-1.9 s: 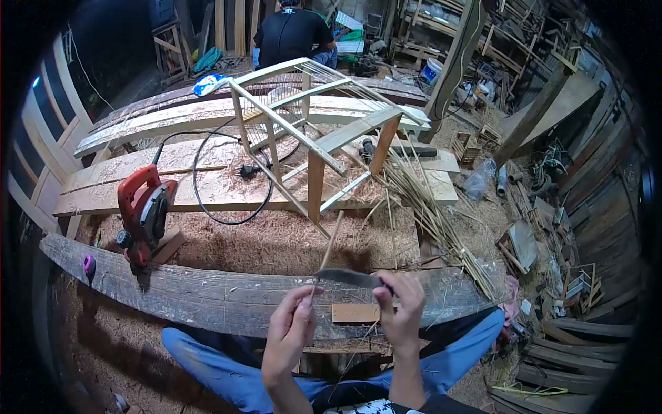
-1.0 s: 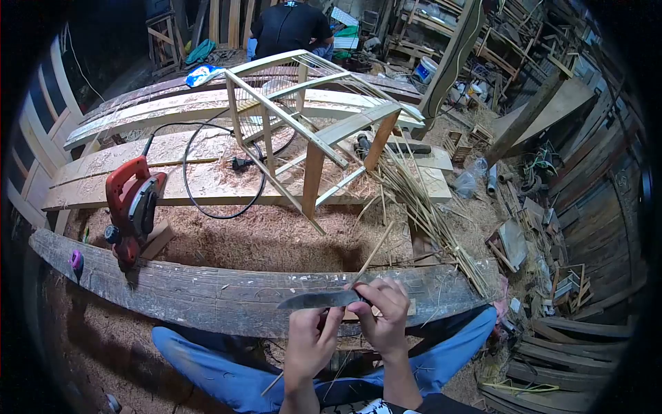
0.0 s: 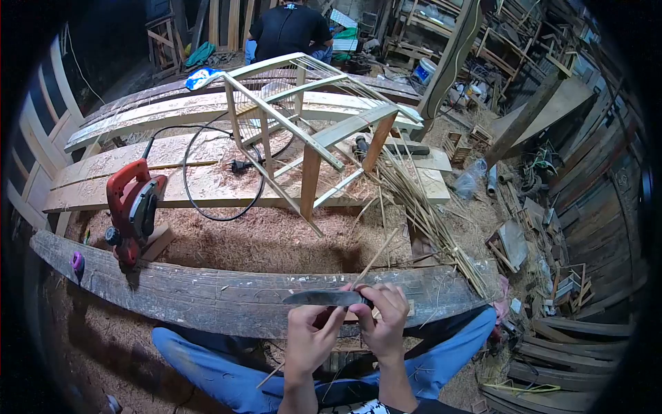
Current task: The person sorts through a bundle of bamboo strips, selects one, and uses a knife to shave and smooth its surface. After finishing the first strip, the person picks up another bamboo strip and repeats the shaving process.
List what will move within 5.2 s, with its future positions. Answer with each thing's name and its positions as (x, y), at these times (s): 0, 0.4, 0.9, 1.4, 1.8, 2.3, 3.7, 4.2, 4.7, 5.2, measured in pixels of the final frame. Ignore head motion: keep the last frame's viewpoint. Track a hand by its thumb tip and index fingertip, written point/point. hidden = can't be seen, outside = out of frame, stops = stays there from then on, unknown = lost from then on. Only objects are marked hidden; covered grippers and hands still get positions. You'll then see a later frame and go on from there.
dark-handled knife: (339, 298) (429, 250) (344, 297) (353, 292) (345, 294) (371, 285) (343, 295) (364, 293) (347, 295) (365, 283)
thin bamboo strip: (330, 309) (313, 311) (326, 312) (313, 314) (328, 312) (310, 313) (324, 317) (306, 305) (324, 315) (318, 321)
left hand: (338, 306)/(342, 297) (315, 313)/(315, 299) (337, 302)/(340, 298) (336, 300)/(335, 299) (342, 303)/(344, 307) (323, 302)/(324, 294) (340, 310)/(341, 303) (312, 298)/(314, 283) (337, 309)/(339, 295) (335, 313)/(342, 291)
right hand: (344, 303)/(357, 287) (435, 255)/(434, 255) (350, 304)/(358, 289) (358, 295)/(369, 285) (348, 299)/(362, 287) (369, 287)/(384, 275) (349, 301)/(369, 286) (370, 295)/(380, 283) (352, 301)/(365, 284) (368, 289)/(382, 279)

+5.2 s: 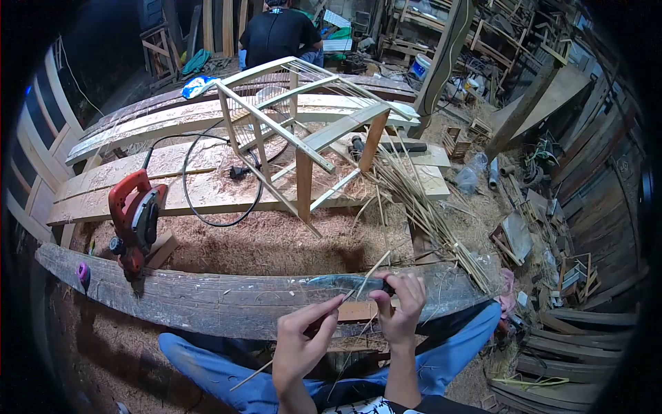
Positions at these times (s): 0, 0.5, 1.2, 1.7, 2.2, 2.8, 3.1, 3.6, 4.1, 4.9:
dark-handled knife: (362, 283) (441, 255) (342, 292) (331, 302) (427, 257) (334, 301) (370, 282) (349, 295) (328, 306) (428, 231)
thin bamboo strip: (317, 322) (270, 319) (304, 315) (312, 324) (283, 329) (320, 320) (305, 325) (313, 318) (316, 324) (279, 329)
left hand: (333, 313)/(339, 292) (275, 316)/(279, 300) (319, 299)/(324, 299) (333, 308)/(328, 307) (290, 316)/(293, 310) (338, 306)/(332, 311) (327, 304)/(327, 303) (325, 299)/(330, 302) (325, 312)/(318, 313) (284, 309)/(296, 317)
right hand: (365, 288)/(379, 279) (447, 260)/(451, 259) (349, 297)/(359, 285) (335, 307)/(350, 293) (432, 266)/(435, 264) (338, 307)/(351, 294) (368, 283)/(376, 277) (357, 297)/(362, 287) (335, 313)/(352, 298) (389, 281)/(393, 273)

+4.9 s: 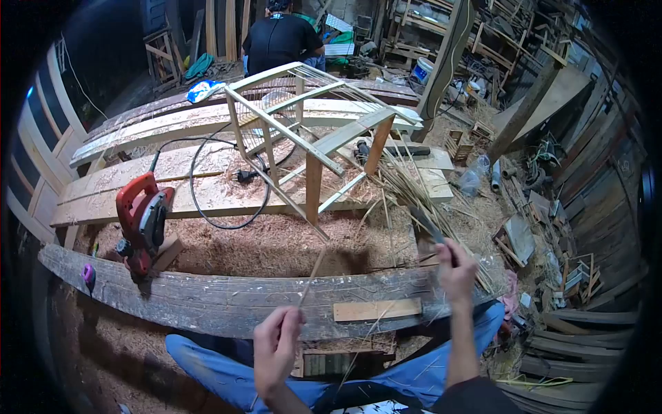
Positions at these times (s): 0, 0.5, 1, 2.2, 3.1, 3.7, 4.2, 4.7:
dark-handled knife: (433, 232) (340, 302) (338, 306) (334, 305) (398, 275) (342, 302) (347, 308) (349, 307)
thin bamboo strip: (290, 328) (326, 320) (328, 324) (327, 321) (316, 319) (326, 322) (327, 328) (327, 330)
left hand: (295, 308)/(306, 316) (336, 302)/(338, 310) (345, 311)/(340, 317) (339, 311)/(343, 305) (330, 301)/(333, 295) (345, 307)/(348, 306) (348, 316)/(348, 309) (349, 317)/(349, 310)
right hand: (395, 281)/(399, 273) (350, 308)/(360, 295) (347, 314)/(356, 300) (342, 314)/(357, 301) (399, 282)/(404, 276) (346, 310)/(357, 298) (351, 314)/(362, 303) (354, 315)/(365, 301)

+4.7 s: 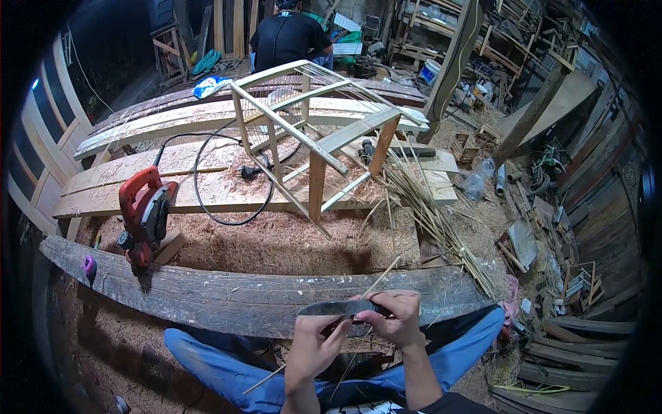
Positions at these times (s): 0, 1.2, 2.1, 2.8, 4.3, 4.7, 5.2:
dark-handled knife: (349, 307) (343, 301) (379, 282) (348, 294) (349, 296) (351, 305) (388, 276)
thin bamboo strip: (326, 329) (327, 325) (313, 328) (329, 318) (323, 324) (319, 329) (301, 322)
left hand: (348, 318)/(348, 310) (344, 308)/(351, 303) (329, 306)/(335, 299) (349, 305)/(351, 304) (349, 302)/(352, 289) (347, 311)/(346, 309) (319, 299)/(320, 280)
right hand: (353, 315)/(365, 301) (346, 311)/(355, 297) (387, 287)/(402, 283) (350, 304)/(360, 290) (351, 304)/(360, 293) (353, 311)/(365, 298) (393, 284)/(400, 279)

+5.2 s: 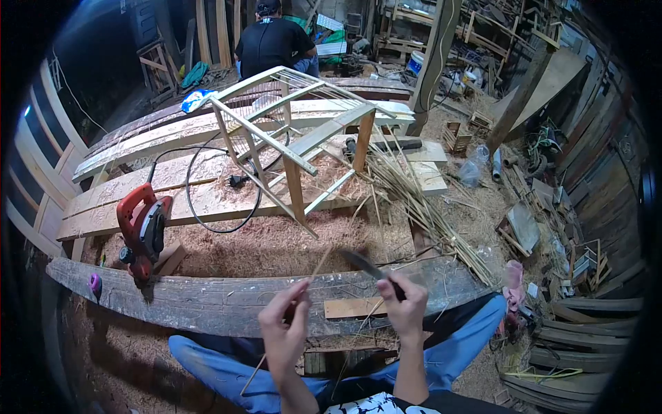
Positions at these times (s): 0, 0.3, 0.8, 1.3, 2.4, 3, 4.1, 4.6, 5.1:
dark-handled knife: (372, 271) (334, 281) (381, 241) (325, 290) (340, 290) (329, 305) (323, 301) (331, 304) (405, 257)
thin bamboo strip: (288, 320) (310, 317) (282, 321) (305, 321) (298, 328) (303, 334) (303, 332) (301, 336) (285, 332)
left hand: (304, 298)/(303, 278) (334, 295)/(334, 285) (295, 297)/(297, 285) (326, 299)/(324, 291) (318, 296)/(322, 285) (330, 309)/(329, 300) (327, 301)/(330, 286) (332, 308)/(335, 300) (313, 296)/(316, 282)
right hand: (377, 278)/(386, 273) (336, 289)/(346, 277) (384, 250)/(391, 246) (331, 297)/(342, 286) (341, 299)/(354, 288) (333, 311)/(346, 294) (329, 311)/(342, 295) (337, 312)/(353, 292) (406, 263)/(413, 262)

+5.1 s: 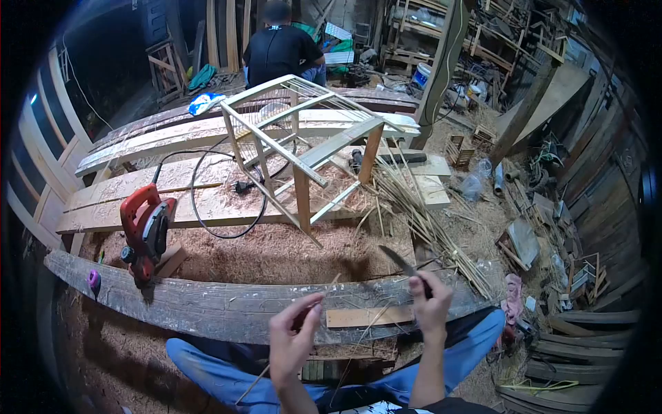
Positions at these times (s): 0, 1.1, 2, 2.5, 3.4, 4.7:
dark-handled knife: (408, 269) (431, 268) (382, 280) (353, 299) (353, 305) (382, 301)
thin bamboo strip: (289, 339) (275, 350) (357, 317) (281, 216) (375, 208) (409, 191)
left hand: (317, 305)/(321, 292) (310, 320)/(310, 320) (333, 299)/(284, 278) (320, 297)/(325, 285) (365, 308)/(365, 298) (388, 304)/(387, 297)
right hand: (409, 276)/(415, 274) (432, 273)/(434, 276) (359, 298)/(354, 304) (339, 310)/(336, 311) (368, 308)/(376, 290) (399, 302)/(406, 281)

